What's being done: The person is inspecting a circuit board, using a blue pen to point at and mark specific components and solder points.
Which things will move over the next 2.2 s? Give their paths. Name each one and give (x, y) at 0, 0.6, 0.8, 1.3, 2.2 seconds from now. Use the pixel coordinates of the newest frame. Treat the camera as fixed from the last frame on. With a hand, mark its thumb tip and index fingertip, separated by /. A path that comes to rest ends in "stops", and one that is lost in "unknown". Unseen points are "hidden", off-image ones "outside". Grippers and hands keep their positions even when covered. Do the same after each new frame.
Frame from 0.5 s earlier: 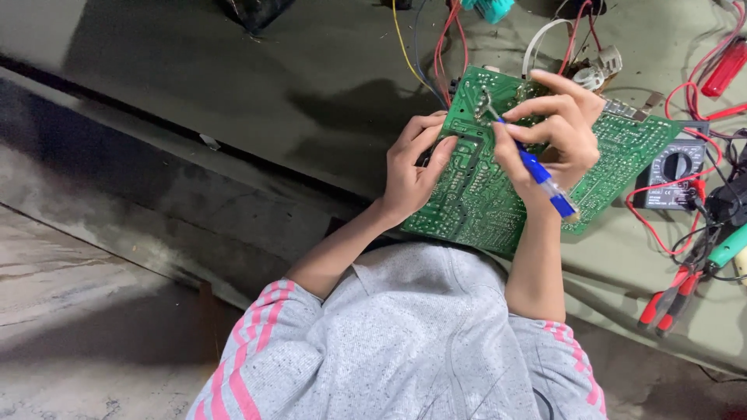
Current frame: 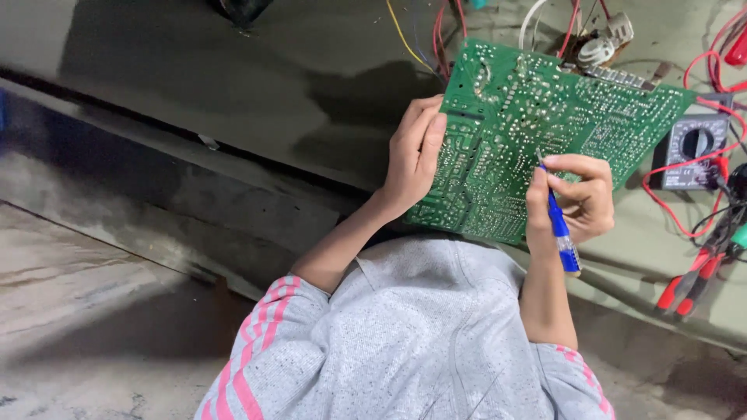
green circuit board: (525, 140) (544, 149) (555, 146) (569, 130) (563, 136)
blue pen-like tester screwdriver: (559, 222) (653, 244) (634, 235) (652, 233) (612, 249)
left hand: (443, 123)/(454, 105) (465, 174)/(455, 128) (472, 169)/(452, 122) (472, 150)/(457, 106) (478, 150)/(471, 109)
right hand: (540, 171)/(556, 192) (683, 206)/(663, 189) (660, 193)/(636, 183) (658, 205)/(651, 170) (603, 205)/(630, 214)

